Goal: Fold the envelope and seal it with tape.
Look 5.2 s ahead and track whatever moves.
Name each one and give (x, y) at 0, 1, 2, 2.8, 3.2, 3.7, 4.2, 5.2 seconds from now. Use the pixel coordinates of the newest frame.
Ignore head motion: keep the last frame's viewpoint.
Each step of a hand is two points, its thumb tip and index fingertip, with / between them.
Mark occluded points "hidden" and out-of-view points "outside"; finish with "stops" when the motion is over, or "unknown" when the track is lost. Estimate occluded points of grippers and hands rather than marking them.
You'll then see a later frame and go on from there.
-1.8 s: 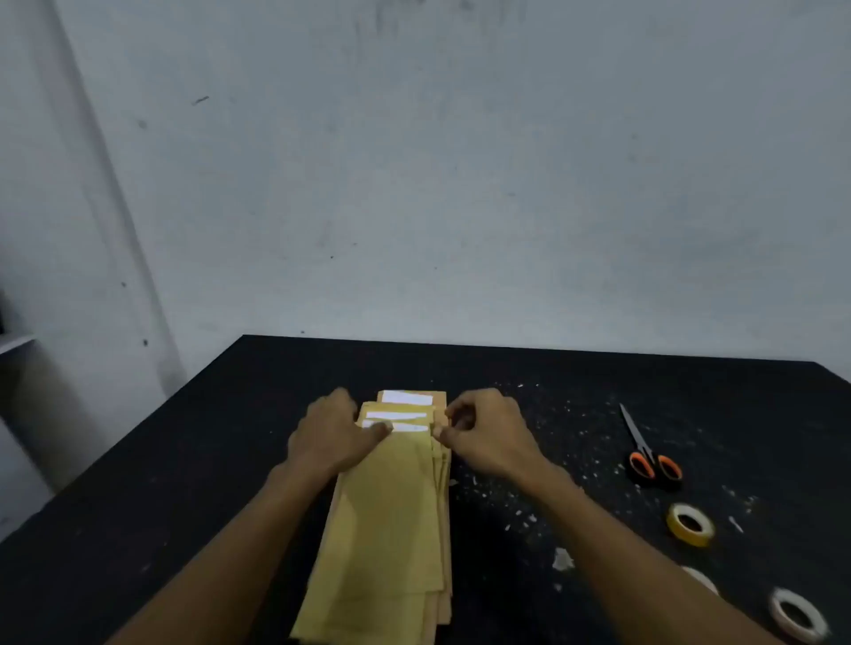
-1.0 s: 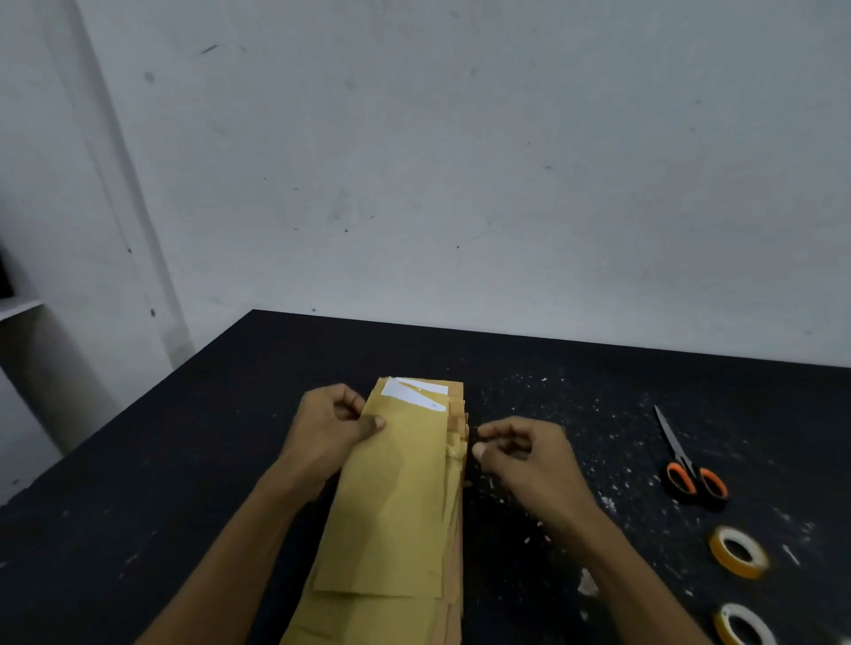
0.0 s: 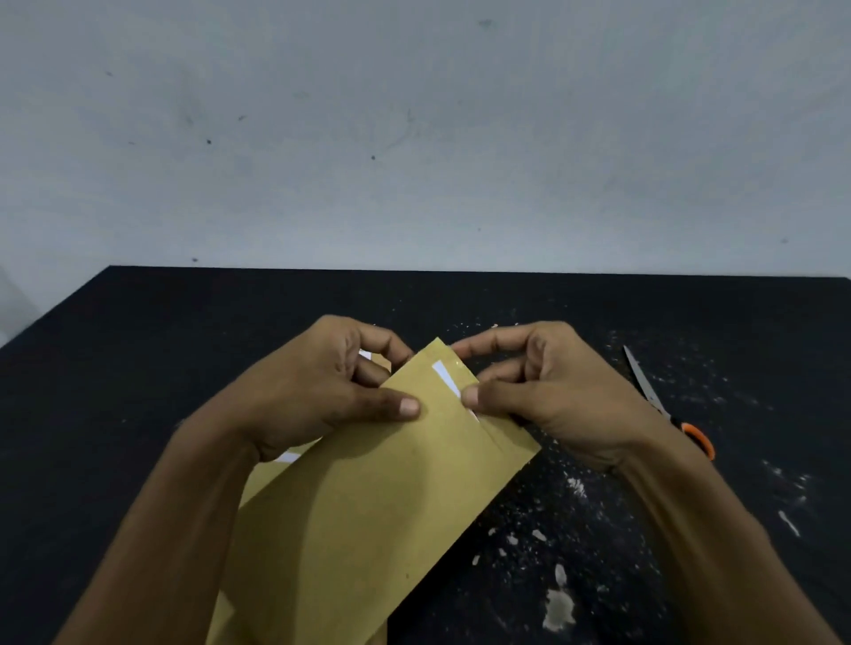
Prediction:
short yellow-brown envelope: (366, 499) (370, 510) (523, 521) (527, 580) stops
small yellow tape roll: outside outside outside outside outside outside (688, 397) (587, 433)
left hand: (416, 405)/(421, 387) (416, 413)/(424, 396) (478, 407)/(474, 392) (510, 479)/(522, 460) (580, 506)/(581, 466) (635, 537)/(648, 526) (656, 427)/(649, 398) (559, 412)/(576, 388)
right hand: (460, 400)/(442, 360) (450, 413)/(437, 385) (533, 397)/(522, 375) (570, 479)/(545, 455) (730, 563)/(706, 527) outside/(732, 580) (656, 432)/(671, 350) (594, 450)/(586, 406)

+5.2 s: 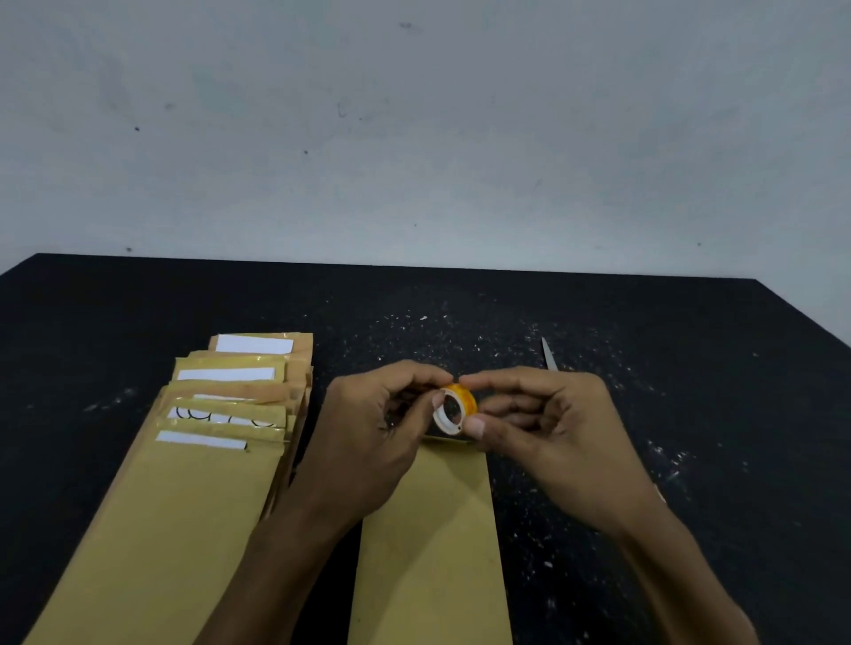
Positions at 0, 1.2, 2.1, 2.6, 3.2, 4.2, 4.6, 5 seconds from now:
small yellow tape roll: (455, 408) (457, 430) (461, 443) (430, 419) (426, 399) (422, 441) (452, 489) (448, 487)
orange and black scissors: (551, 362) (551, 362) (551, 362) (551, 362) (551, 362) (551, 362) (564, 404) (573, 419)
left hand: (438, 390)/(455, 369) (482, 450)/(475, 398) (475, 448)/(483, 426) (432, 389)/(444, 369) (408, 365)/(375, 304) (424, 410)/(381, 298) (459, 457)/(442, 338) (455, 452)/(443, 336)
right hand: (466, 424)/(459, 385) (472, 401)/(467, 416) (475, 401)/(469, 413) (430, 434)/(431, 405) (433, 405)/(414, 423) (441, 407)/(427, 416) (553, 411)/(570, 416) (536, 432)/(591, 434)

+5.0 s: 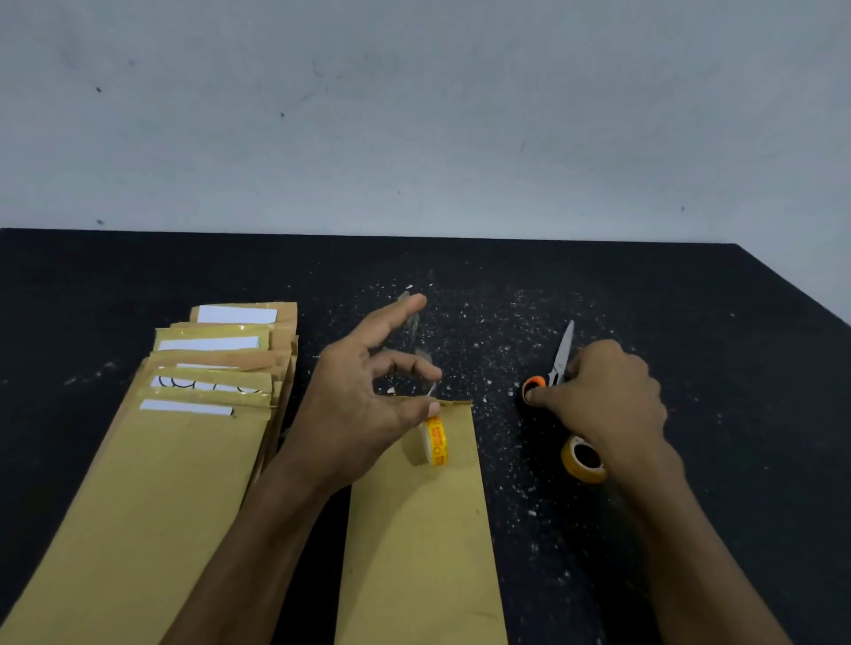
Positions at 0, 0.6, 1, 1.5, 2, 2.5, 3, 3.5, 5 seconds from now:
small yellow tape roll: (433, 442) (391, 418) (352, 436) (358, 438) (402, 421) (433, 431) (457, 380) (424, 352) (423, 368)
orange and black scissors: (556, 375) (455, 360) (453, 434) (452, 438) (520, 379) (494, 411) stops
left hand: (440, 409)/(426, 295) (404, 389)/(375, 269) (366, 406)/(364, 289) (371, 410)/(371, 293) (406, 392)/(392, 279) (440, 399)/(426, 285) (454, 375)/(404, 279) (435, 366)/(423, 360) (333, 311)/(371, 280)
right hand: (520, 392)/(574, 391) (444, 398)/(442, 368) (463, 475)/(448, 447) (472, 485)/(451, 447) (504, 387)/(527, 391) (467, 368)/(465, 369) (470, 341)/(461, 336) (437, 324)/(435, 333) (420, 334)/(425, 343)

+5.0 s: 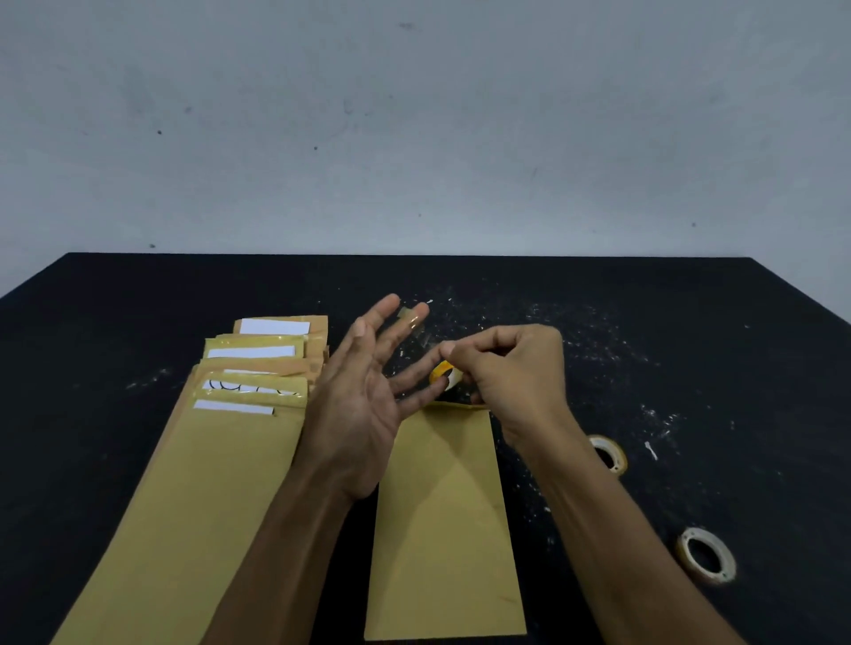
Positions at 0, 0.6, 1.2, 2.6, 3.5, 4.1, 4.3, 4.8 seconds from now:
left hand: (367, 320)/(398, 294) (410, 356)/(400, 292) (394, 355)/(402, 371) (409, 404)/(399, 421) (390, 411)/(380, 392) (391, 408)/(385, 391) (385, 413)/(386, 400) (373, 408)/(388, 404)
right hand: (442, 342)/(447, 350) (486, 317)/(487, 327) (467, 338)/(463, 350) (435, 402)/(456, 413) (445, 410)/(458, 423) (458, 419)/(477, 402) (474, 424)/(475, 403) (469, 411)/(474, 391)

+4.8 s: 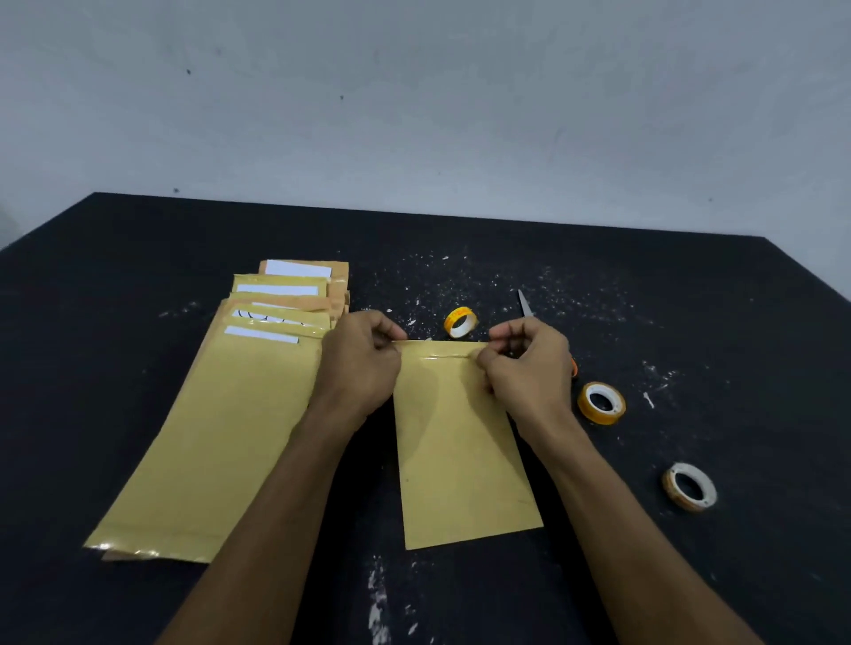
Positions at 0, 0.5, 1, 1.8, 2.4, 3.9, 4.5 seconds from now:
short yellow-brown envelope: (456, 436) (433, 366) (440, 257) (430, 234) (434, 243) stops
yellow-brown envelope with glossy tape marks: (229, 423) (229, 423) (229, 423) (229, 423) (239, 430) (315, 427) (368, 406)
left hand: (392, 346)/(407, 341) (372, 276)/(377, 270) (411, 248)/(404, 255) (411, 219)/(397, 216) (286, 379)/(217, 332) (408, 352)/(389, 265) (437, 445)/(447, 265)
right hand: (481, 354)/(488, 335) (472, 336)/(468, 337) (459, 238)/(472, 237) (442, 238)/(448, 232) (325, 361)/(329, 355) (415, 348)/(398, 289) (438, 377)/(418, 312)

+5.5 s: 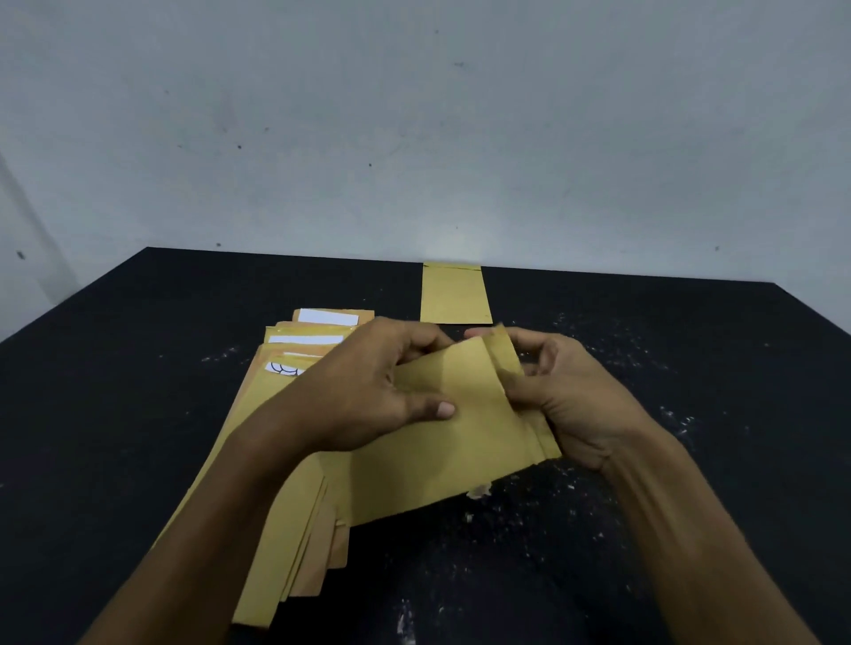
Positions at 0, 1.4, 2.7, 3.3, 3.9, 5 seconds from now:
yellow-brown envelope with glossy tape marks: (419, 446) (460, 548) (460, 540) stops
small yellow tape roll: (480, 367) (480, 367) (451, 415) (469, 391) (450, 389) (475, 415)
left hand: (459, 403)/(463, 368) (439, 426)/(440, 432) (449, 399)/(489, 398) (474, 361)/(464, 337) (410, 309)/(367, 291) (471, 384)/(385, 257)
right hand: (473, 386)/(463, 343) (489, 472)/(486, 464) (489, 467)/(485, 452) (455, 424)/(459, 393) (459, 390)/(448, 409) (483, 387)/(468, 423)

